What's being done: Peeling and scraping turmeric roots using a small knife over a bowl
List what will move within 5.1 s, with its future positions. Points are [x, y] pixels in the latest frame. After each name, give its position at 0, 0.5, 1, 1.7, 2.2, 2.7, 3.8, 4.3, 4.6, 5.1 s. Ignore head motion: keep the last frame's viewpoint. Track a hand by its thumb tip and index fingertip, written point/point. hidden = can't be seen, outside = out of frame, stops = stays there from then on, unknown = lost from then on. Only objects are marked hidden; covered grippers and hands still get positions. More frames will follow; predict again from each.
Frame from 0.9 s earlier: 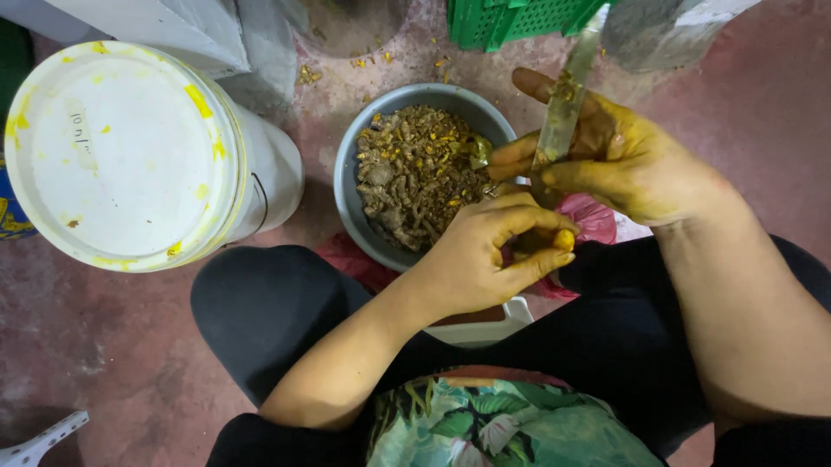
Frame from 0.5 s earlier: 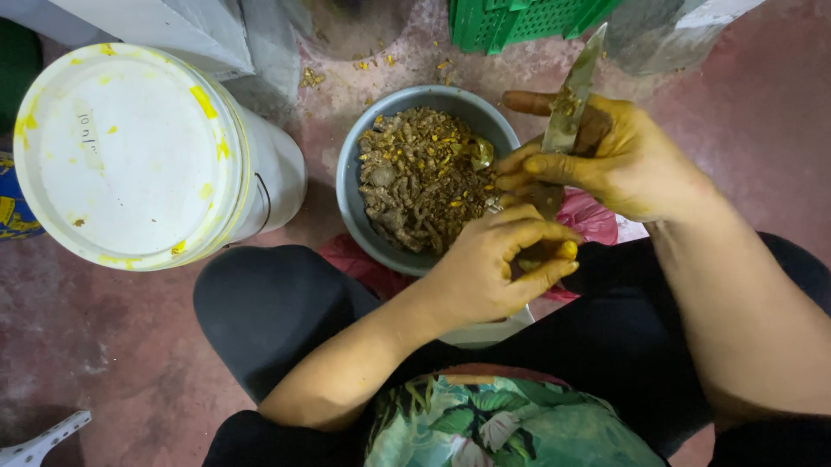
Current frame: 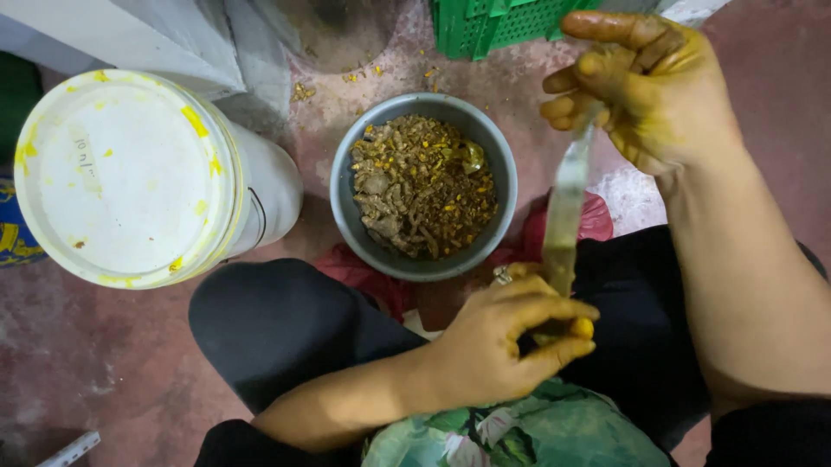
small knife: [562, 233] [462, 151] [534, 126] [496, 186] [512, 178] [489, 197] [496, 191] [498, 164] [490, 168] [496, 162]
turmeric root piece: [580, 330] [515, 245] [504, 207] [476, 192] [476, 192] [468, 182] [470, 176] [469, 181] [477, 189] [477, 190]
left hand: [592, 342]/[599, 314] [523, 258]/[522, 236] [505, 218]/[514, 204] [461, 185]/[486, 149] [457, 184]/[486, 155] [457, 173]/[475, 149] [453, 167]/[468, 141] [449, 164]/[459, 143] [456, 171]/[471, 148] [458, 170]/[473, 153]
right hand: [576, 64]/[569, 29] [500, 161]/[530, 153] [527, 106]/[508, 82] [479, 231]/[502, 176] [478, 234]/[517, 173] [476, 213]/[522, 196] [476, 208]/[516, 199] [477, 214]/[506, 159] [479, 217]/[506, 168] [478, 220]/[514, 165]

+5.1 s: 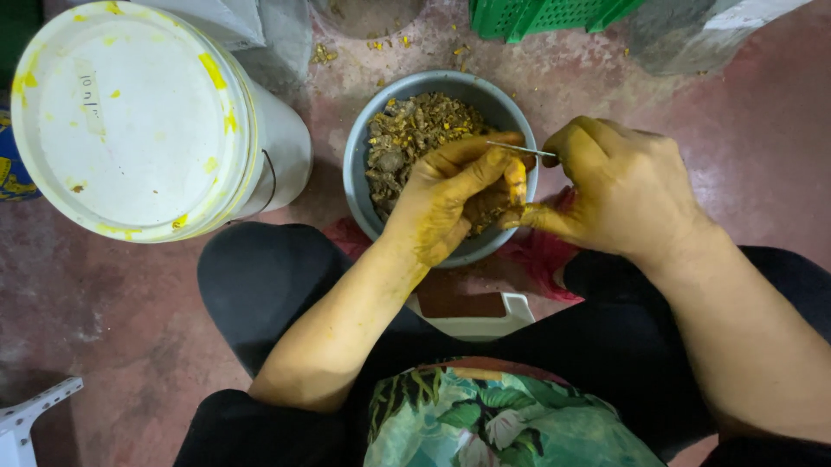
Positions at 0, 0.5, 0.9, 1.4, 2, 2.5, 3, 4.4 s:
small knife: [536, 152] [530, 186] [529, 194] [527, 174] [533, 162] [533, 186] [534, 188] [542, 169]
left hand: [500, 157]/[515, 140] [491, 148]/[505, 134] [498, 145]/[509, 149] [500, 149]/[503, 148] [494, 150]/[510, 131] [495, 153]/[513, 138] [502, 144]/[520, 169] [505, 148]/[496, 165]
right hand: [508, 212]/[555, 157] [514, 199]/[567, 183] [516, 198]/[568, 191] [510, 197]/[562, 177] [516, 192]/[551, 164] [522, 198]/[575, 189] [508, 214]/[562, 183] [514, 198]/[563, 177]

